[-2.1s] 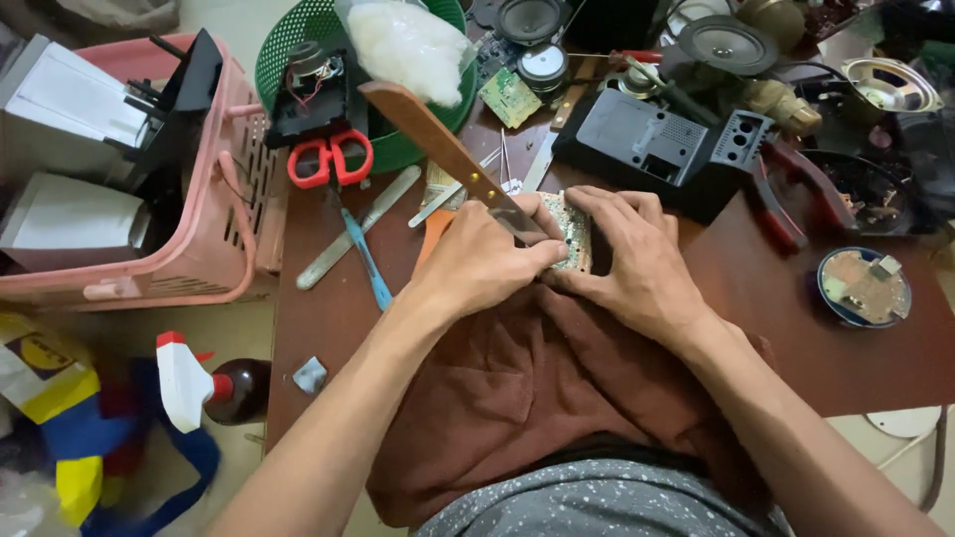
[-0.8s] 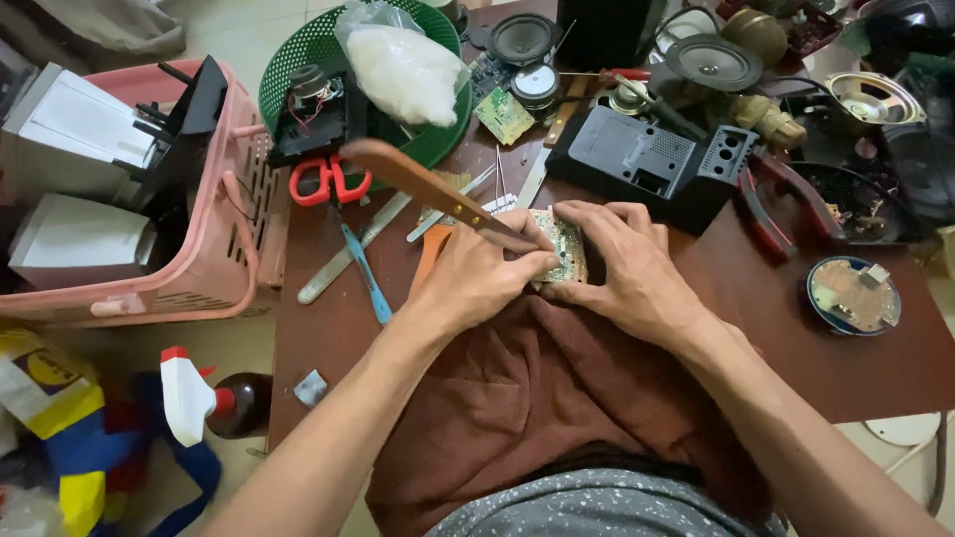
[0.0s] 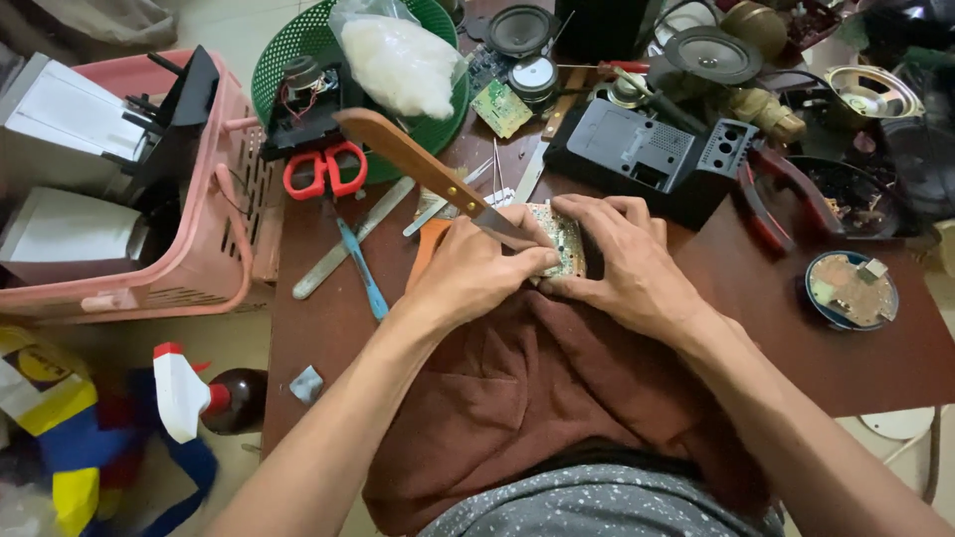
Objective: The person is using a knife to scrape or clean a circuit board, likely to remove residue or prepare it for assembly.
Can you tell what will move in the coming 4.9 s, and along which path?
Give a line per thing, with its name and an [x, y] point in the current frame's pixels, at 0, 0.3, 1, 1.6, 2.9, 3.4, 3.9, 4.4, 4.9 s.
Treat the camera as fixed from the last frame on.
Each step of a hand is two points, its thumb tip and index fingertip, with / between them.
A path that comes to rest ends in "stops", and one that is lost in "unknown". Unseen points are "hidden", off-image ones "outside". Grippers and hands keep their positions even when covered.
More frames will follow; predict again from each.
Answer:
knife with wooden handle: [436, 179] [452, 163] [457, 155] [450, 204] [464, 317] [498, 353] [493, 350] [495, 349] [512, 356]
left hand: [548, 261]/[550, 255] [549, 259]/[553, 255] [551, 255]/[555, 251] [549, 267]/[549, 264] [547, 266]/[541, 268] [554, 272]/[551, 274] [552, 271]/[548, 275] [546, 270]/[540, 271] [549, 271]/[549, 273]
right hand: [550, 286]/[555, 201] [551, 284]/[556, 203] [550, 287]/[555, 204] [555, 286]/[554, 203] [548, 269]/[590, 185] stops

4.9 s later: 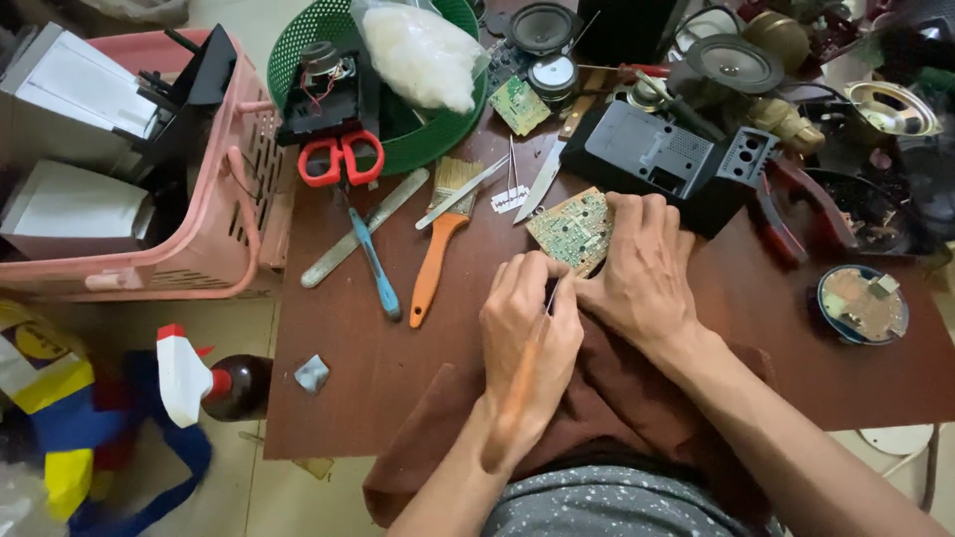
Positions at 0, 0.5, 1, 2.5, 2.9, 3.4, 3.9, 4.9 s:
knife with wooden handle: [528, 362] [505, 349] [509, 349] [525, 363] [541, 364] [554, 369] [534, 352] [462, 306]

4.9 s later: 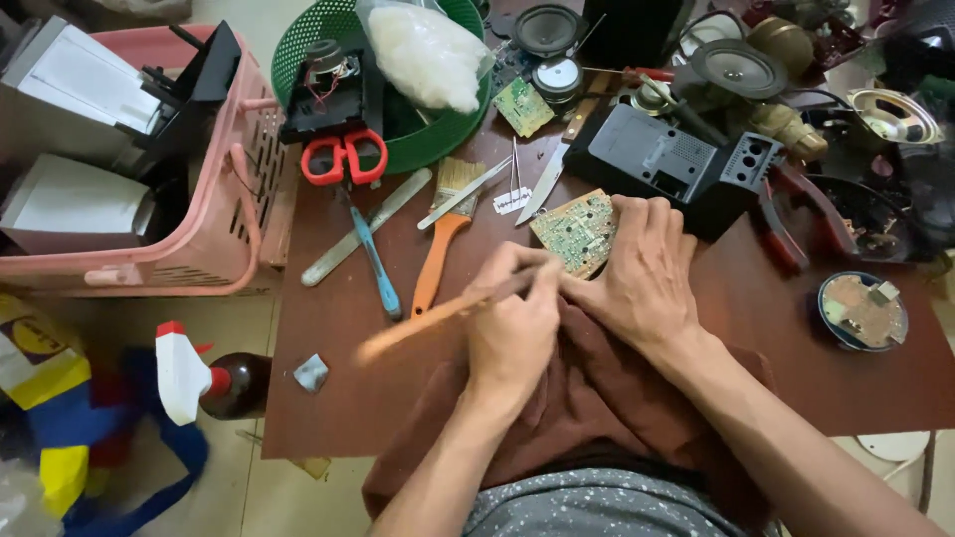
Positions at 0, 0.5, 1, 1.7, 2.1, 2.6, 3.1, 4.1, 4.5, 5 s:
knife with wooden handle: [463, 306] [462, 297] [448, 280] [430, 267] [422, 262] [464, 292] [460, 275] [445, 271] [434, 253] [444, 168]
left hand: [558, 266]/[558, 269] [548, 263]/[548, 263] [545, 257]/[542, 257] [542, 254]/[538, 254] [545, 257]/[538, 256] [548, 261]/[546, 262] [552, 256]/[547, 258] stops
right hand: [553, 273]/[613, 205] [552, 275]/[613, 200] [555, 272]/[612, 199] [550, 273]/[610, 202] [552, 268]/[610, 203] [555, 267]/[613, 200] [557, 269]/[613, 201] [556, 267]/[611, 199] [558, 277]/[604, 198] [563, 287]/[589, 200]

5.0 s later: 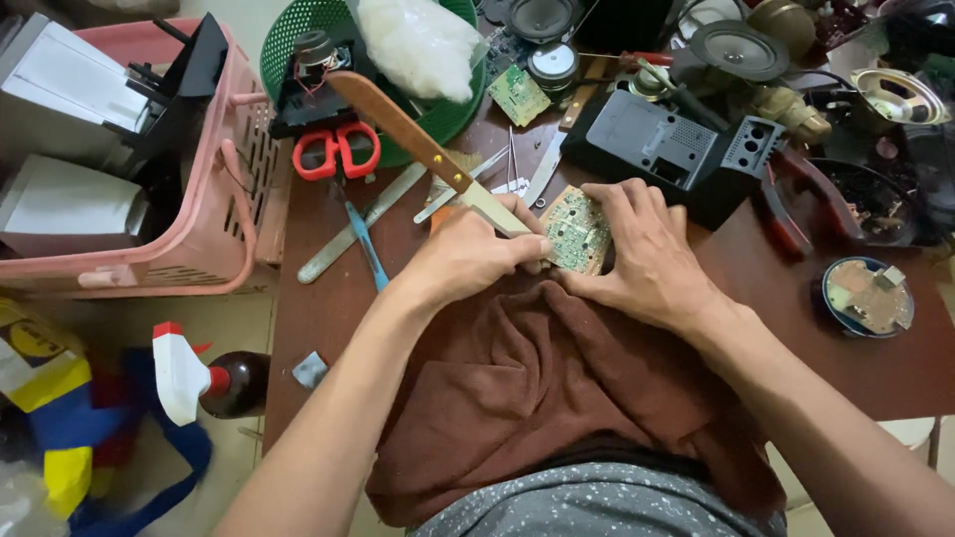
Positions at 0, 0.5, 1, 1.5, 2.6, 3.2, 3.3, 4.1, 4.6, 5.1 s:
knife with wooden handle: [434, 158] [472, 142] [459, 150] [462, 154] [450, 300] [446, 315] [454, 317] [461, 284] stops
square green and tan circuit board: [575, 233] [575, 238] [574, 237] [574, 237] [568, 215] [578, 234] [578, 231] [579, 236] stops
left hand: [547, 253]/[547, 246] [544, 256]/[547, 245] [547, 255]/[548, 250] [549, 249]/[549, 249] [551, 259]/[544, 257] [531, 252]/[521, 252] [534, 249]/[523, 249] [543, 246]/[533, 244] [535, 241]/[528, 238] [538, 248]/[530, 251]
right hand: [560, 278]/[586, 188] [563, 285]/[574, 190] [559, 285]/[572, 191] [562, 284]/[573, 190] [558, 280]/[594, 158] [574, 277]/[601, 179] [574, 275]/[599, 188] [560, 278]/[601, 190] [555, 280]/[593, 186] [555, 280]/[590, 188]

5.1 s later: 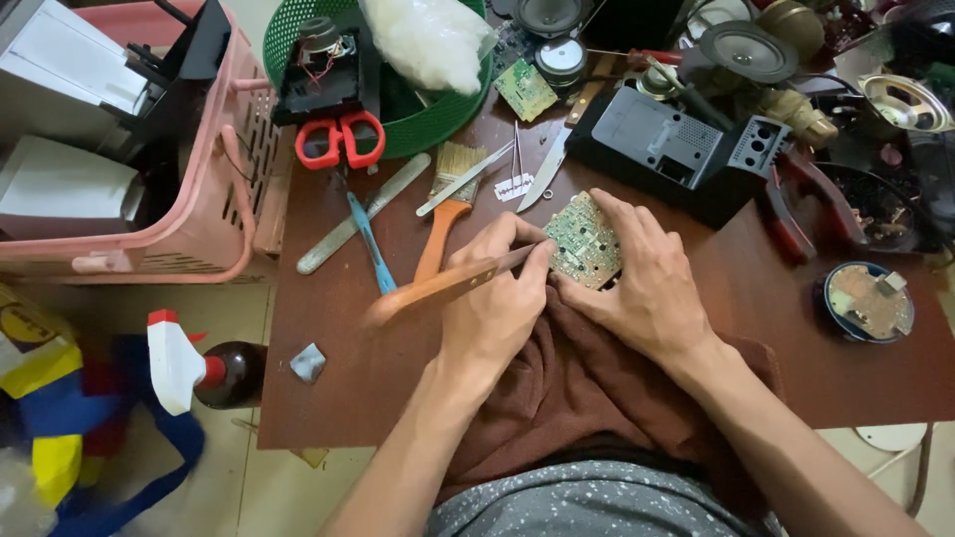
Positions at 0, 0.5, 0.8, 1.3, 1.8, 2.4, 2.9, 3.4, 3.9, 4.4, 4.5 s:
knife with wooden handle: [460, 277] [434, 204] [421, 158] [413, 205] [420, 177] [416, 202] [418, 201] [417, 206] [417, 230] [427, 276] [438, 281]
square green and tan circuit board: [583, 240] [579, 243] [579, 247] [580, 251] [581, 255] [586, 255] [586, 259] [587, 258] [588, 259] [576, 246] [577, 242]
left hand: [545, 248]/[537, 250] [540, 239]/[532, 241] [535, 243]/[532, 243] [535, 245]/[528, 247] [538, 255]/[532, 256] [541, 259]/[536, 260] [540, 263]/[533, 262] [540, 264]/[535, 265] [540, 268]/[537, 271] [530, 243]/[522, 244] [536, 245]/[525, 247]
right hand: [558, 280]/[597, 189] [566, 283]/[587, 193] [569, 294]/[584, 200] [580, 298]/[581, 204] [582, 303]/[575, 209] [586, 304]/[571, 211] [588, 306]/[573, 214] [591, 308]/[571, 215] [592, 308]/[570, 212] [547, 283]/[590, 188] [545, 280]/[599, 186]

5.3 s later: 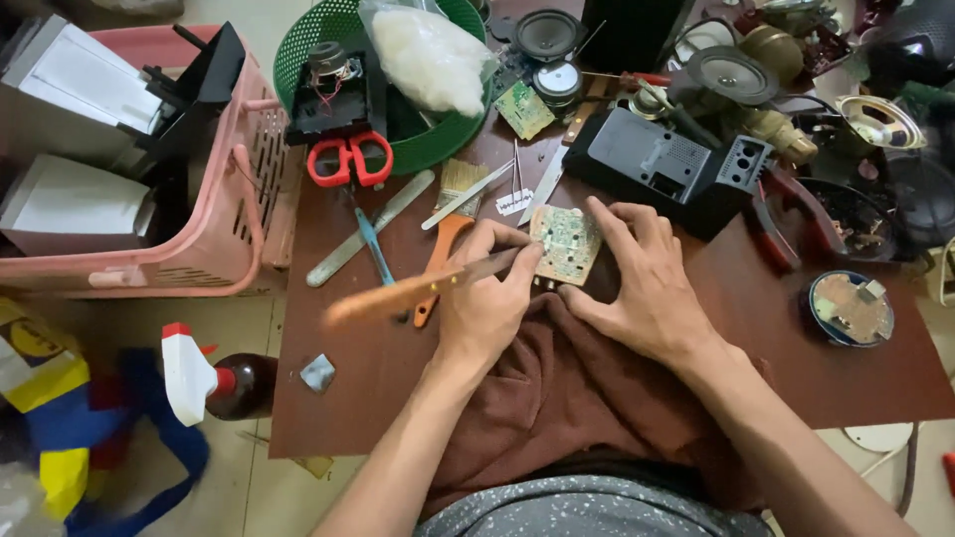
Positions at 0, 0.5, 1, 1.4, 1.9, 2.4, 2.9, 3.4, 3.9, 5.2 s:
knife with wooden handle: [436, 283] [451, 298] [450, 290] [453, 287] [444, 288] [450, 288] [452, 291] [479, 303] [452, 275] [456, 266]
square green and tan circuit board: [564, 245] [579, 238] [575, 245] [571, 248] [571, 252] [568, 248] [574, 252] [574, 242] [574, 245] [589, 241]
left hand: [537, 251]/[529, 247] [546, 260]/[538, 261] [549, 256]/[540, 255] [556, 258]/[541, 259] [558, 253]/[540, 255] [549, 241]/[537, 250] [555, 252]/[539, 250] [558, 255]/[548, 260] [543, 236]/[531, 238] [568, 269]/[561, 267]
right hand: [568, 299]/[592, 201] [555, 281]/[605, 194] [557, 287]/[605, 199] [560, 282]/[603, 194] [558, 288]/[599, 203] [555, 285]/[597, 205] [555, 285]/[600, 210] [556, 276]/[594, 209] [557, 283]/[591, 209] [563, 269]/[615, 208]

